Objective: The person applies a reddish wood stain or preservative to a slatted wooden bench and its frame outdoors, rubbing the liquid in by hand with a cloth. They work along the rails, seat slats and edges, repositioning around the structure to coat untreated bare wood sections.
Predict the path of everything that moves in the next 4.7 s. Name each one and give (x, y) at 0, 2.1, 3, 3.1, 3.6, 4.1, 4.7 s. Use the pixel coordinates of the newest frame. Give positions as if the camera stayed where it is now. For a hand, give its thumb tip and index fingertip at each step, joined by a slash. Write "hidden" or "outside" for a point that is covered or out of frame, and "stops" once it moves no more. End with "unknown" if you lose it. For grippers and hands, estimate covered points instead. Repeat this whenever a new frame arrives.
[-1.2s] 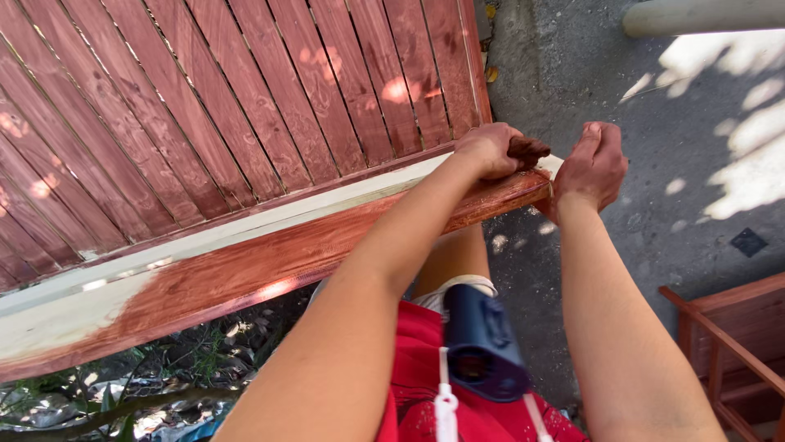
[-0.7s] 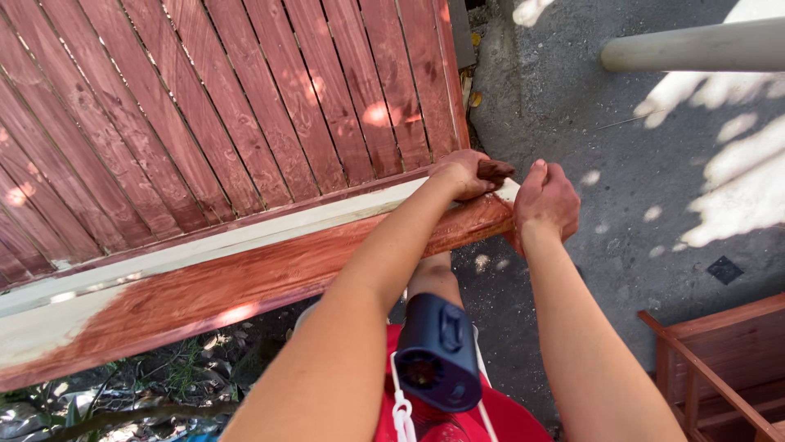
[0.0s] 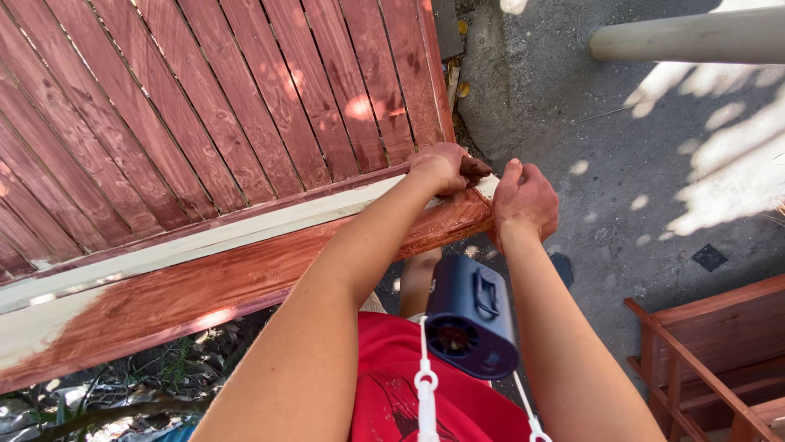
stain-soaked reddish-brown cloth: (473, 168) (402, 201) (332, 195) (340, 197) (402, 179) (395, 185) (373, 196)
left hand: (465, 188)/(467, 167) (396, 185)/(420, 196) (348, 201)/(362, 186) (345, 210)/(360, 195) (409, 197)/(413, 179) (399, 201)/(406, 187) (377, 212)/(392, 200)
right hand: (515, 161)/(515, 175) (520, 146)/(520, 161) stops

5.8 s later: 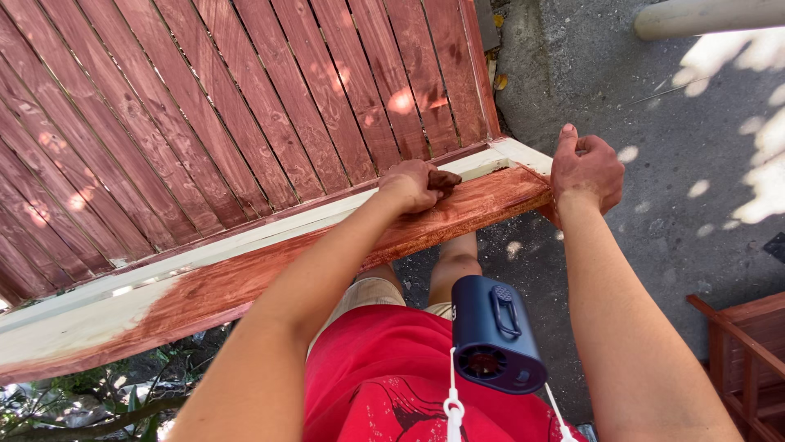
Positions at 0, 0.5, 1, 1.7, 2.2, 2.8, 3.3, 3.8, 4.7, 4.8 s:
stain-soaked reddish-brown cloth: (443, 180) (440, 187) (424, 189) (292, 221) (537, 149) (324, 203) (537, 121) (576, 125) (530, 147) (540, 152)
left hand: (441, 198)/(438, 182) (431, 205)/(437, 191) (429, 204)/(443, 189) (302, 234)/(313, 214) (538, 169)/(530, 151) (331, 216)/(338, 196) (547, 139)/(540, 133) (527, 130)/(520, 117) (487, 159)/(468, 130) (484, 158)/(465, 130)
right hand: (569, 127)/(572, 151) (566, 128)/(569, 150) (563, 134)/(568, 153) (577, 137)/(574, 138) (581, 139)/(580, 142) (574, 131)/(572, 133) (620, 105)/(607, 88) (557, 133)/(561, 74) (537, 163)/(522, 151) (553, 168)/(533, 154)

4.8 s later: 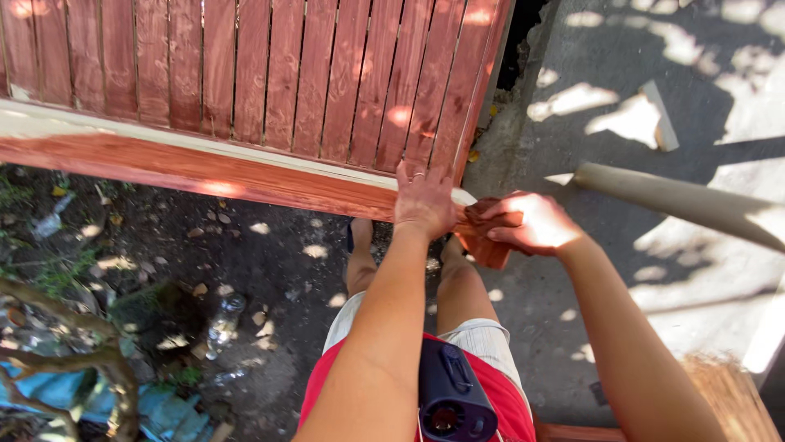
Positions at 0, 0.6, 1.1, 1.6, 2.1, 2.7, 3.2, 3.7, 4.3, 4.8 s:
stain-soaked reddish-brown cloth: (493, 217) (465, 193) (459, 190) (479, 212) (472, 213) (456, 210) (447, 206) (444, 198) (441, 203) (457, 214)
left hand: (451, 200)/(448, 171) (439, 200)/(430, 183) (432, 207)/(420, 194) (432, 205)/(420, 194) (424, 208)/(416, 196) (422, 172)/(415, 171) (407, 193)/(403, 191) (423, 192)/(417, 185) (422, 186)/(415, 181) (426, 186)/(422, 180)
right hand: (496, 234)/(488, 217) (465, 204)/(459, 192) (451, 198)/(448, 188) (479, 221)/(470, 211) (471, 221)/(462, 212) (447, 213)/(442, 208) (442, 211)/(437, 207) (439, 203)/(438, 197) (437, 204)/(437, 194) (450, 216)/(445, 209)

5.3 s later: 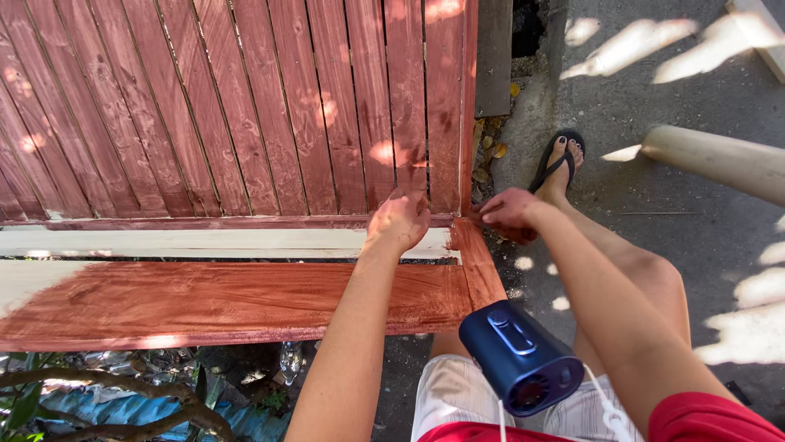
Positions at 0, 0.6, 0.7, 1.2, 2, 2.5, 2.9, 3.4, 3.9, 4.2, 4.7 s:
stain-soaked reddish-brown cloth: (505, 226) (485, 248) (463, 236) (446, 223) (431, 203) (306, 205) (459, 205) (379, 205) (350, 206) (333, 207) (308, 207)
left hand: (425, 214)/(422, 207) (392, 226)/(387, 209) (370, 233)/(362, 217) (329, 244)/(314, 230) (328, 234)/(319, 228) (324, 235)/(313, 221) (328, 232)/(317, 221) (329, 226)/(314, 212) (329, 228)/(315, 216) (339, 209)/(307, 193) (310, 206)/(290, 200)
right hand: (476, 222)/(471, 213) (481, 254)/(470, 246) (464, 243)/(457, 235) (451, 235)/(447, 228) (421, 211)/(419, 203) (321, 214)/(318, 208) (441, 213)/(437, 208) (358, 215)/(355, 204) (330, 224)/(333, 215) (331, 216)/(328, 212) (310, 216)/(313, 210)

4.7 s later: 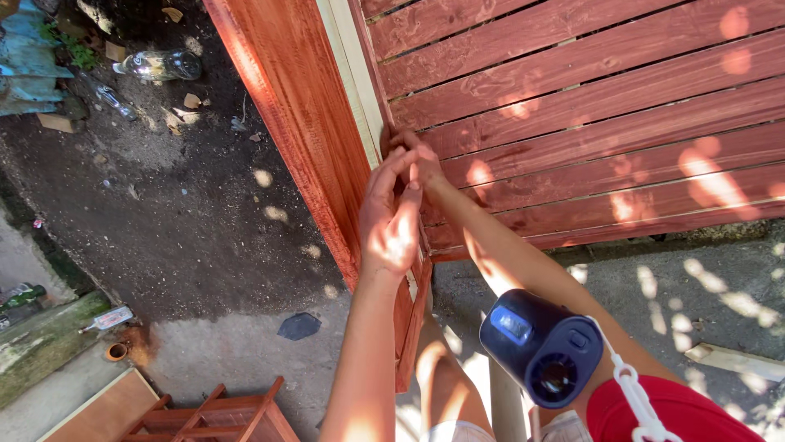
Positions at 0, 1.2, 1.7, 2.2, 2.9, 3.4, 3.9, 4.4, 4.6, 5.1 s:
stain-soaked reddish-brown cloth: (391, 138) (420, 228) (430, 262) (370, 77) (394, 142) (391, 127) (354, 16) (408, 180) (365, 46) (419, 213)
left hand: (419, 191)/(416, 161) (370, 195)/(377, 165) (379, 194)/(368, 137) (367, 186)/(347, 128) (321, 84)/(229, 37) (329, 115)/(247, 62) (326, 122)/(241, 69) (331, 115)/(246, 61) stops
right hand: (386, 148)/(388, 139) (407, 206)/(410, 196) (417, 240)/(416, 230) (363, 91)/(363, 64) (385, 140)/(381, 124) (384, 123)/(380, 102) (351, 20)/(350, 1) (396, 161)/(398, 153) (361, 38)/(355, 23) (406, 187)/(407, 180)

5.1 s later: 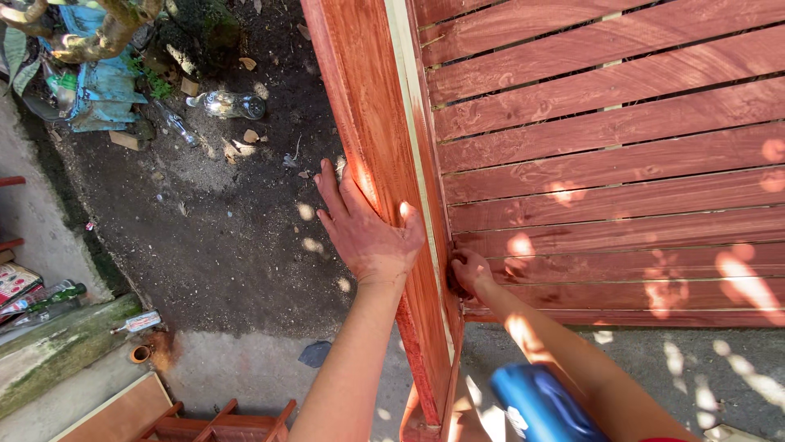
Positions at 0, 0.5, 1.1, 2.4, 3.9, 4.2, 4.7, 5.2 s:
stain-soaked reddish-brown cloth: (456, 275) (430, 161) (432, 160) (454, 253) (470, 336) (469, 348) (482, 360) (481, 355)
left hand: (407, 206)/(345, 162) (409, 192)/(348, 153) (407, 186)/(352, 141) (408, 292)/(379, 268) (409, 292)/(408, 284) (406, 294)/(407, 286) (404, 299)/(406, 293) (403, 299)/(405, 293)
right hand: (446, 250)/(447, 242) (418, 185)/(406, 169) (431, 197)/(417, 175) (466, 288)/(449, 272) (463, 336)/(459, 340) (458, 345)/(448, 336) (470, 345)/(443, 336) (454, 347)/(451, 338)

